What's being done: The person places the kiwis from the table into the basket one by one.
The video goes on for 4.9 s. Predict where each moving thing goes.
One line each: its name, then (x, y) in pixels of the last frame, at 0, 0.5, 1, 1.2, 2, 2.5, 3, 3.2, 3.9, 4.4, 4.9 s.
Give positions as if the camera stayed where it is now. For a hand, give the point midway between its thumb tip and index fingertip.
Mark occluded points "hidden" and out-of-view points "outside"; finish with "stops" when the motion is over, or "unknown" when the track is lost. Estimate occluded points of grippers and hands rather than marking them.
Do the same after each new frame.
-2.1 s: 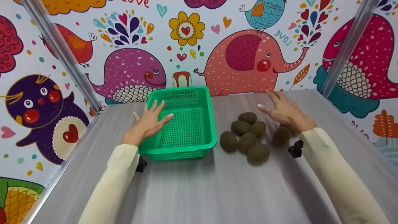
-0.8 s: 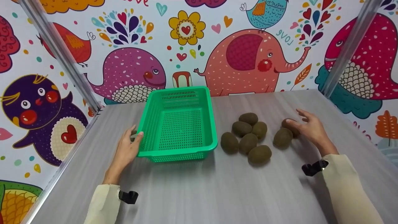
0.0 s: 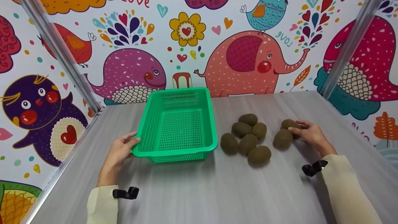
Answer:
brown kiwi: (290, 128) (291, 126) (284, 115) (281, 111) (259, 101) (239, 90) (223, 90) (217, 92) (199, 99) (192, 101) (192, 108)

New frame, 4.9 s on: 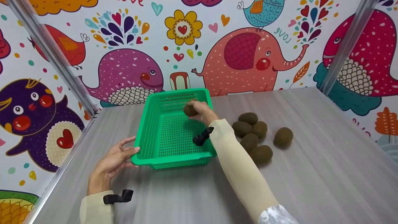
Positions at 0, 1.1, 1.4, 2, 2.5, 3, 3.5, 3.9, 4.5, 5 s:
brown kiwi: (191, 109) (165, 128) stops
right hand: (191, 106) (194, 109) (195, 106) (205, 97) (223, 104) (243, 114) (259, 116) (273, 117) (288, 119) (292, 125)

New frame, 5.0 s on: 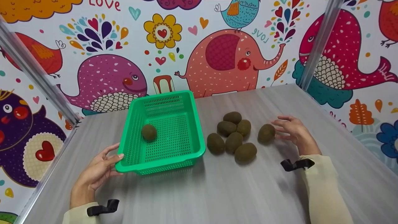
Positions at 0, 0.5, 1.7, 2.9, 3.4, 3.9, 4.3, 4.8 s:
brown kiwi: (266, 134) (266, 134) (266, 134) (265, 134) (264, 127) (263, 121) (261, 118) (258, 114)
right hand: (274, 121) (272, 127) (268, 131) (266, 132) (264, 125) (261, 121) (260, 118) (257, 115)

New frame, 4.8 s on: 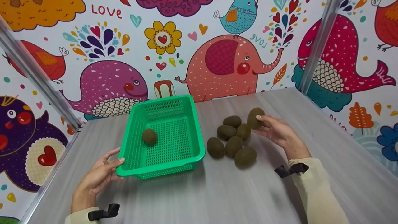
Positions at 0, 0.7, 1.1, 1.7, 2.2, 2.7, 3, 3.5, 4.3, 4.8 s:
brown kiwi: (256, 118) (240, 114) (220, 112) (196, 112) (184, 111) (173, 115) (170, 120) (173, 125) (157, 123) (157, 123)
right hand: (256, 118) (240, 113) (221, 110) (195, 110) (182, 110) (172, 112) (169, 117) (172, 123) (173, 121) (176, 118)

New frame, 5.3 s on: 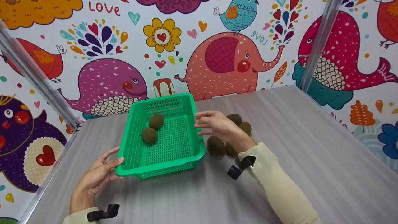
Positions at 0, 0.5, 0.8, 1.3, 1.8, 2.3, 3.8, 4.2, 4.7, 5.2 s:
brown kiwi: (245, 129) (245, 129) (245, 129) (245, 129) (245, 129) (245, 129) (244, 131) (245, 130) (248, 127) (249, 122)
right hand: (195, 121) (213, 124) (225, 118) (241, 111) (247, 113) (250, 120) (244, 131) (246, 129) (249, 125) (250, 120)

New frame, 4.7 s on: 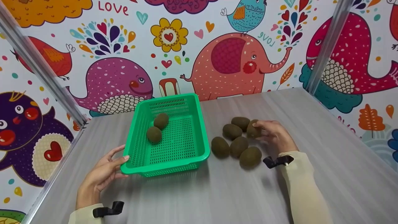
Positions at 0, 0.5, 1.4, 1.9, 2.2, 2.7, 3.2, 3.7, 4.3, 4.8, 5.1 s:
brown kiwi: (254, 129) (255, 124) (236, 115) (213, 107) (202, 101) (186, 101) (179, 109) (178, 119) (180, 126) (173, 121) (173, 121)
right hand: (254, 127) (255, 122) (238, 113) (215, 103) (202, 98) (185, 97) (180, 105) (178, 115) (181, 123) (182, 121) (182, 118)

